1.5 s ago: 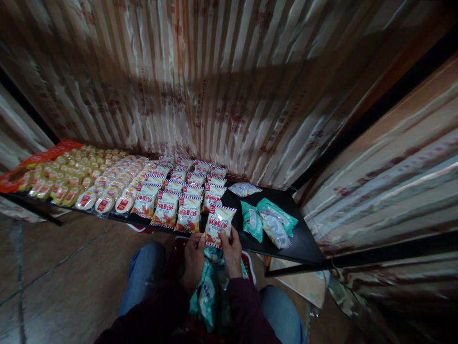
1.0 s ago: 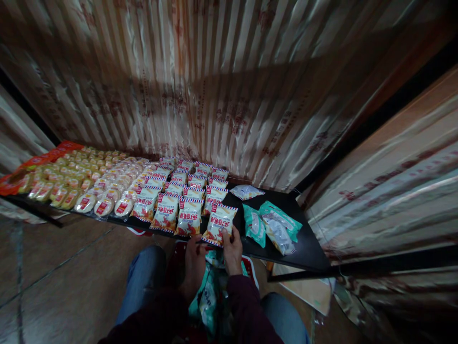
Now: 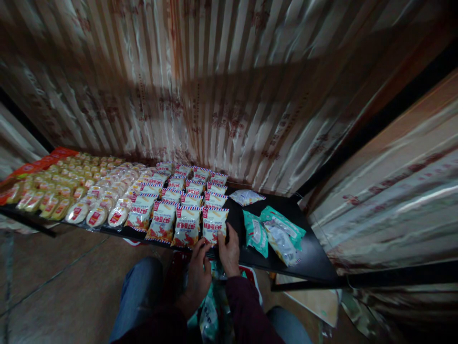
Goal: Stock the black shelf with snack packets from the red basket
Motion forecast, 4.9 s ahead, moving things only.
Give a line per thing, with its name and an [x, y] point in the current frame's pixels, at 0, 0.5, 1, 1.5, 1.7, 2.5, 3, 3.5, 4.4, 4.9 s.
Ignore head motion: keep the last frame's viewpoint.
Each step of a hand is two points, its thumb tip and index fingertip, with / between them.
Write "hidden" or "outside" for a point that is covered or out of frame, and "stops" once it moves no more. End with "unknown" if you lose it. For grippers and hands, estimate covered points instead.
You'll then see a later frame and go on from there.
left hand: [204, 259]/[211, 246] [204, 256]/[213, 242] [207, 255]/[214, 240] [206, 262]/[215, 247] [205, 265]/[214, 249] [187, 299]/[194, 283] [181, 296]/[181, 276] unknown
right hand: [221, 232]/[225, 224] [219, 230]/[224, 222] [219, 230]/[224, 222] [219, 236]/[225, 227] [217, 239]/[225, 228] [230, 299]/[230, 284] [207, 307]/[214, 288] [211, 305]/[217, 290] [218, 306]/[222, 292] [220, 299]/[221, 288]

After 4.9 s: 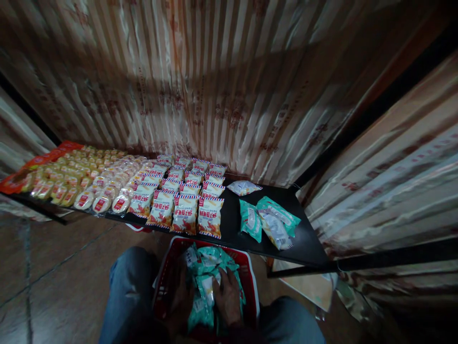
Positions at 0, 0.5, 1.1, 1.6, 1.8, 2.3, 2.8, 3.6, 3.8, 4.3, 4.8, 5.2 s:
white snack packet with striped ends: [243, 187] [243, 187] [243, 187] [246, 186] [247, 188] [252, 185] [253, 193] [181, 204] [190, 211] [202, 219] [210, 225] [217, 224]
white snack packet with striped ends: [274, 229] [274, 229] [274, 229] [269, 222] [268, 220] [273, 221] [271, 221] [212, 197] [226, 207] [227, 207] [236, 210] [237, 209]
teal snack packet: [250, 221] [250, 221] [250, 221] [250, 221] [250, 221] [250, 221] [250, 221] [250, 221] [250, 221] [250, 221] [255, 215] [258, 215]
right hand: [216, 278]/[218, 270] [251, 257]/[253, 243] [269, 234]/[280, 223] [268, 231]/[277, 221] [267, 231]/[275, 222] [272, 231]/[284, 223] [266, 231]/[280, 221] [215, 208]/[223, 194] [225, 216]/[237, 206] [225, 219]/[242, 207] [235, 221]/[246, 209] [235, 222]/[247, 209]

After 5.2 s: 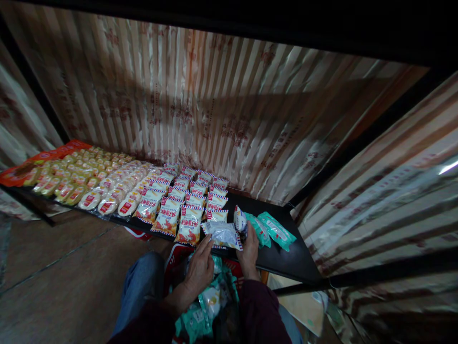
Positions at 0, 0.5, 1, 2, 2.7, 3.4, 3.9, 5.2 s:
white snack packet with striped ends: [222, 235] [220, 235] [221, 240] [226, 243] [226, 252] [229, 259] [227, 262] [216, 273]
white snack packet with striped ends: [240, 222] [239, 225] [240, 227] [248, 230] stops
left hand: [207, 257]/[215, 241] [205, 258]/[211, 242] [207, 262]/[213, 251] [212, 261]/[217, 251] [213, 266]/[215, 257] [219, 269]/[218, 264] [218, 271]/[218, 271] [211, 264]/[210, 273]
right hand: [238, 234]/[248, 222] [242, 237]/[244, 226] [238, 248]/[240, 232] [237, 252]/[239, 241] [244, 253]/[233, 248] [239, 256]/[232, 255] [237, 257]/[232, 257] [229, 268]/[221, 270]

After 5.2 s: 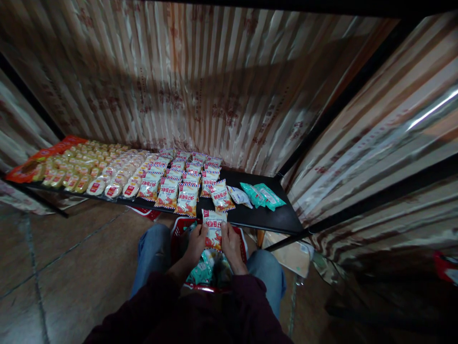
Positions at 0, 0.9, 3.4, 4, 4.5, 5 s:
white snack packet with striped ends: [213, 229] [214, 235] [211, 233] [216, 229] [214, 216] [211, 201]
left hand: [208, 223]/[208, 231] [202, 231]/[206, 228] [207, 231]/[211, 223] [208, 232]/[209, 220] [207, 224]/[207, 210] [206, 214]/[205, 201]
right hand: [223, 224]/[217, 228] [219, 232]/[218, 226] [217, 235]/[218, 226] [216, 228]/[217, 220] [213, 216]/[215, 208] [212, 203]/[211, 197]

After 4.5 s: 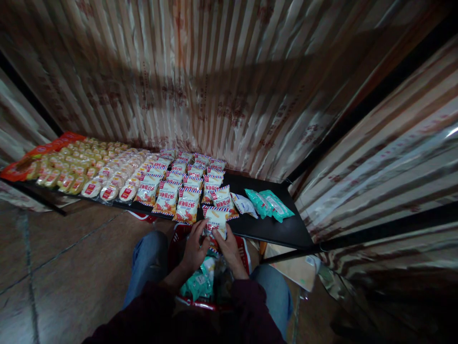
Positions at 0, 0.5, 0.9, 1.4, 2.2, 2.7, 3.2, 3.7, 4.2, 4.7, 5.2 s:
white snack packet with striped ends: [215, 227] [212, 209] [217, 205] [219, 198] [216, 196] [214, 195] stops
left hand: [208, 237]/[208, 221] [207, 225]/[206, 210] [211, 219]/[210, 205] [212, 213]/[209, 199] [211, 212]/[209, 197] [211, 216]/[214, 199] [212, 216]/[213, 200] [213, 216]/[214, 201] [209, 222]/[214, 207] [193, 217]/[193, 203] [195, 213]/[195, 199]
right hand: [214, 229]/[217, 218] [213, 213]/[213, 205] [218, 208]/[219, 203] unknown

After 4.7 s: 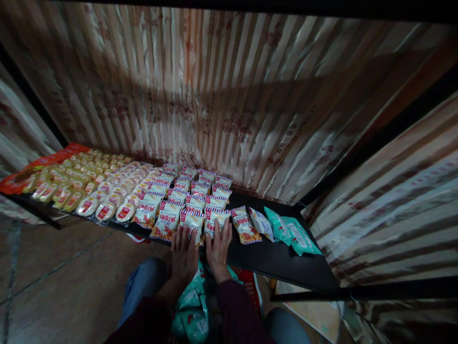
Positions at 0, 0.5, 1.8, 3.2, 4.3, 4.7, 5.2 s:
white snack packet with striped ends: [245, 225] [245, 225] [245, 225] [245, 225] [244, 228] [242, 229] [238, 232]
left hand: [194, 247]/[196, 230] [197, 241]/[198, 225] [198, 233]/[200, 220] [196, 234]/[197, 218] [202, 236]/[199, 221] [219, 270]/[226, 252] [235, 269]/[237, 246]
right hand: [209, 234]/[216, 220] [209, 230]/[216, 216] [209, 228]/[218, 215] [213, 240]/[220, 227] [240, 249]/[243, 239] [248, 241]/[253, 233] [249, 252]/[250, 244]

